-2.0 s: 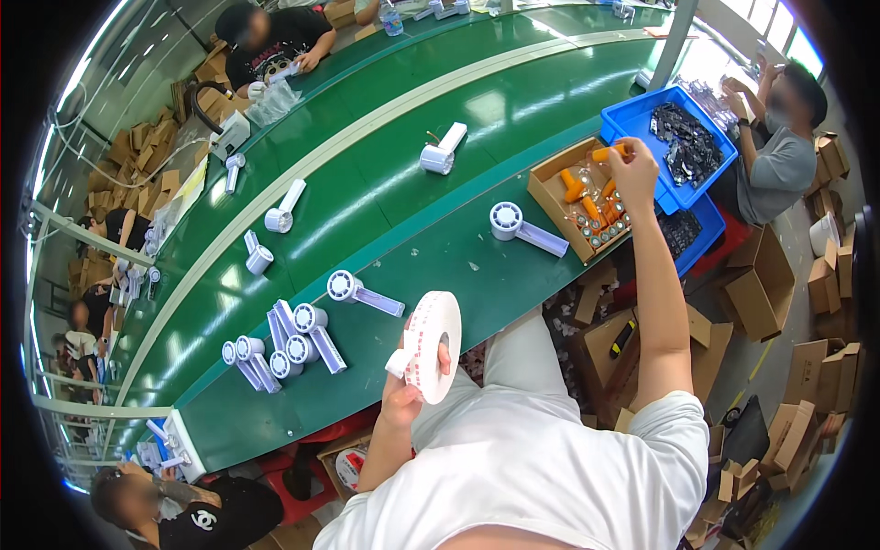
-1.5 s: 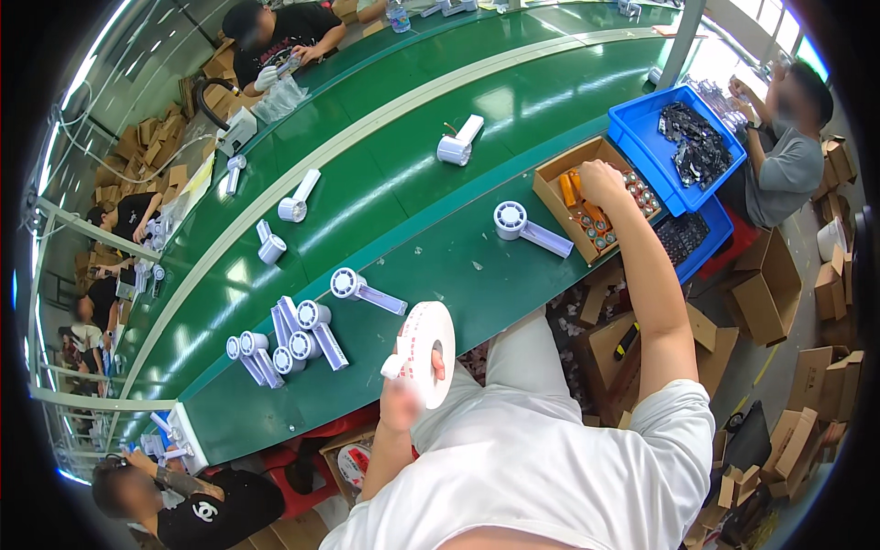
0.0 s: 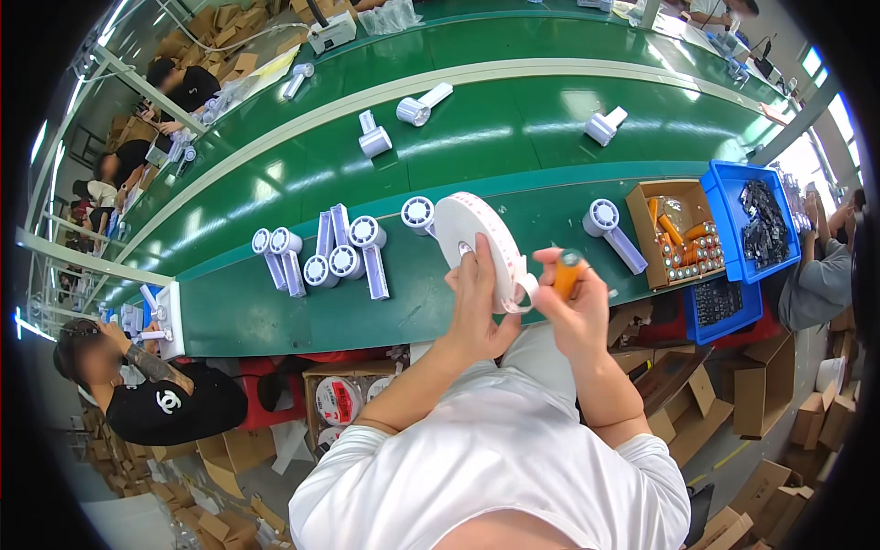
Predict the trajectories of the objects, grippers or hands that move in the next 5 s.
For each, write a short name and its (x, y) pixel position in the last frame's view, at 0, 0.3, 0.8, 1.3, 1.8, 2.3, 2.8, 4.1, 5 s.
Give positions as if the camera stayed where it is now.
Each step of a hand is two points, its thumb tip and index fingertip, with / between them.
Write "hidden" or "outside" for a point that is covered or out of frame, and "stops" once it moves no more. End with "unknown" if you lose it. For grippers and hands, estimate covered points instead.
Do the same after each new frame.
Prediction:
white tape roll: (480, 250) (476, 254) (467, 248) (498, 294) (461, 374) (448, 363) (437, 352) stops
orange battery: (567, 274) (534, 295) (527, 289) (582, 262) (552, 246) (477, 279) (500, 302) (482, 262) hidden
lavender handheld fan housing: (424, 219) (424, 219) (424, 219) (424, 219) (424, 219) (424, 219) (462, 247) (516, 242) (479, 125)
lavender handheld fan housing: (373, 135) (373, 135) (373, 135) (373, 135) (373, 135) (373, 135) (373, 135) (373, 135) (481, 102)
left hand: (515, 311)/(478, 240) (504, 294)/(459, 226) (515, 306)/(490, 241) (540, 349)/(539, 285) (473, 412)/(476, 365) (465, 352)/(464, 339) (457, 267)/(455, 255) (466, 213)/(469, 211) (448, 208)/(435, 184)
right hand: (529, 289)/(537, 257) (514, 305)/(519, 280) (520, 301)/(533, 272) (574, 269)/(590, 251) (552, 251)/(553, 233) (482, 288)/(473, 267) (505, 312)/(493, 293) (484, 266)/(478, 242) (506, 118)/(519, 97)

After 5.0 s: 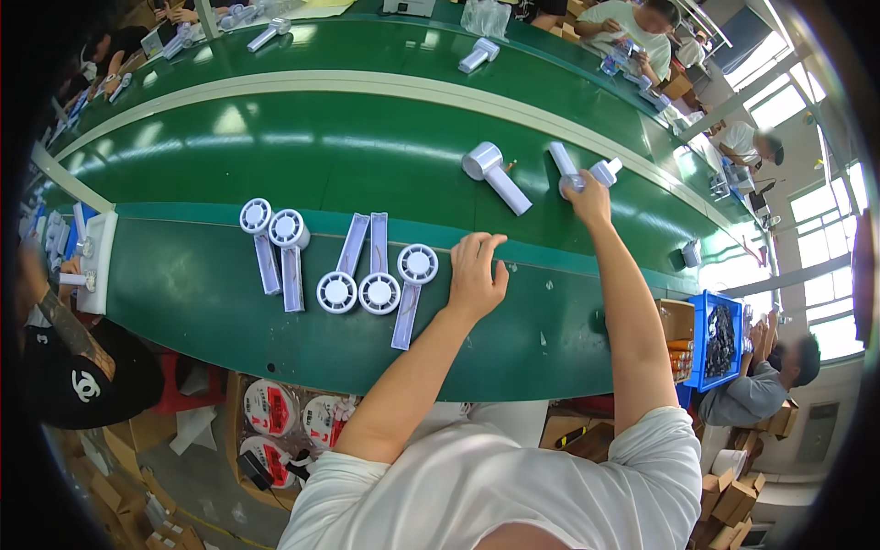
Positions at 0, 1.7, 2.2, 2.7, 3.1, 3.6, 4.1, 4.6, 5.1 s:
white tape roll: (439, 410) (439, 410) (446, 407) (422, 397) (543, 407) (565, 367) (537, 363) (535, 353) (543, 385)
orange battery: hidden hidden hidden (693, 323) (668, 358) (589, 407) (579, 431) (581, 401) (623, 373)
lavender handheld fan housing: (568, 169) (491, 289) (537, 317) stops
lavender handheld fan housing: (605, 172) (557, 317) stops
left hand: (499, 265)/(499, 236) (468, 313)/(458, 291) (455, 427)/(460, 409) (440, 418)/(436, 379) (546, 446)/(537, 361) (574, 427)/(559, 330) (558, 393)/(531, 314) (539, 404)/(566, 352) (553, 430)/(583, 381)
right hand: (564, 187)/(581, 171) (573, 327)/(571, 310) (657, 321)/(657, 320) (694, 325)/(700, 321) (689, 355)/(680, 335) (570, 404)/(569, 405) (563, 439)/(567, 419) (576, 410)/(586, 383) (628, 378)/(632, 362)

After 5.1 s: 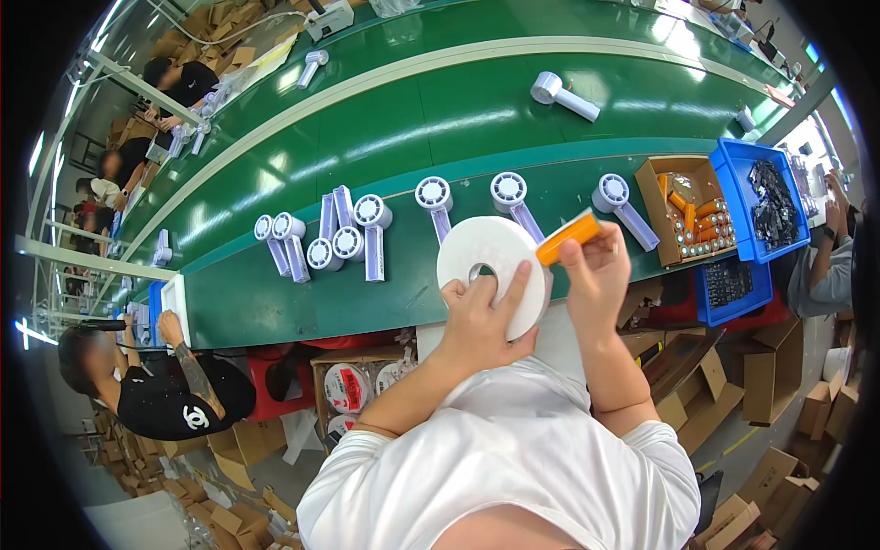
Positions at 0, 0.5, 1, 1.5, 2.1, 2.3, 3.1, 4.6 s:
white tape roll: (490, 276) (454, 363) (443, 340) (438, 340) (438, 340) (438, 340) (438, 340) (450, 345)
orange battery: (568, 239) (591, 208) (449, 291) (458, 299) (437, 257) (417, 257) hidden (685, 106)
lavender handheld fan housing: (437, 209) (437, 209) (437, 209) (444, 236) (436, 237) (433, 238) (463, 145) (678, 94)
left hand: (530, 328)/(525, 260) (450, 401)/(457, 351) (471, 359)/(467, 340) (468, 246)/(462, 235) (454, 203)/(461, 201) (456, 204)/(462, 202) (433, 199)/(423, 179) (473, 365)/(459, 330)
right hand: (568, 241)/(584, 226) (601, 205)/(590, 193) (472, 299)/(466, 281) (508, 304)/(500, 286) (497, 261)/(496, 235) (479, 260)/(475, 234) (509, 152)/(523, 130) (631, 195)/(594, 188)

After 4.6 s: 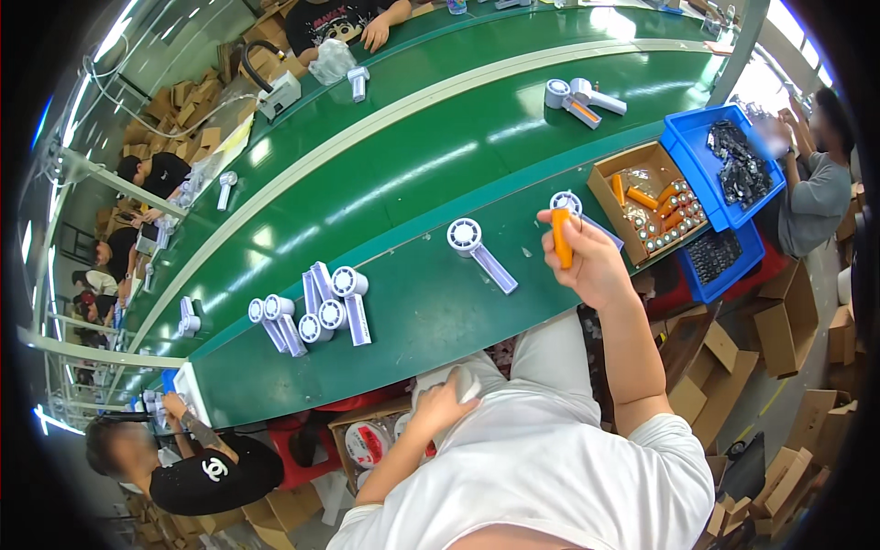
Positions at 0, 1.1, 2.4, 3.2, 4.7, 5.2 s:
white tape roll: (448, 389) (433, 299) (446, 297) (463, 312) (442, 382) (442, 382)
orange battery: (562, 238) (533, 331) (532, 305) (551, 260) (538, 293) (537, 295)
left hand: (475, 404)/(455, 373) (480, 333)/(397, 286) (478, 322)/(432, 271) (509, 351)/(473, 292) (476, 285)/(484, 271) (489, 241)/(484, 236)
right hand: (576, 211)/(541, 214) (484, 336)/(488, 312) (525, 323)/(516, 300) (537, 269)/(544, 247) (541, 296)/(524, 285) (536, 300)/(519, 281)

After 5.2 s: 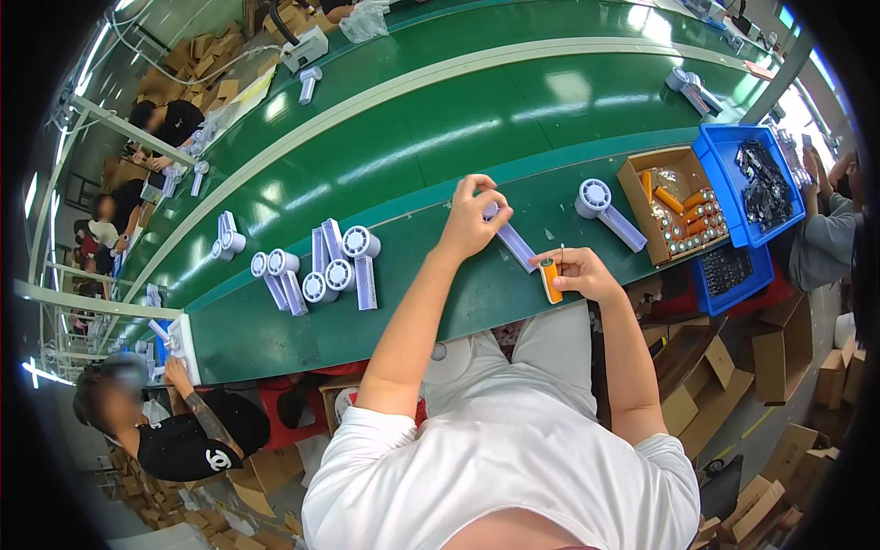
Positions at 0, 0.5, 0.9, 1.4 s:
orange battery: (551, 280) (542, 262) (519, 253) hidden
lavender handheld fan housing: (503, 228) (492, 242) (489, 238) (480, 233)
left hand: (509, 219)/(504, 213) (492, 211)/(501, 202) (493, 206)/(500, 199) (487, 204)/(492, 193)
right hand: (550, 285)/(535, 263) (540, 263)/(541, 235) (514, 254)/(516, 230) (507, 275)/(506, 234)

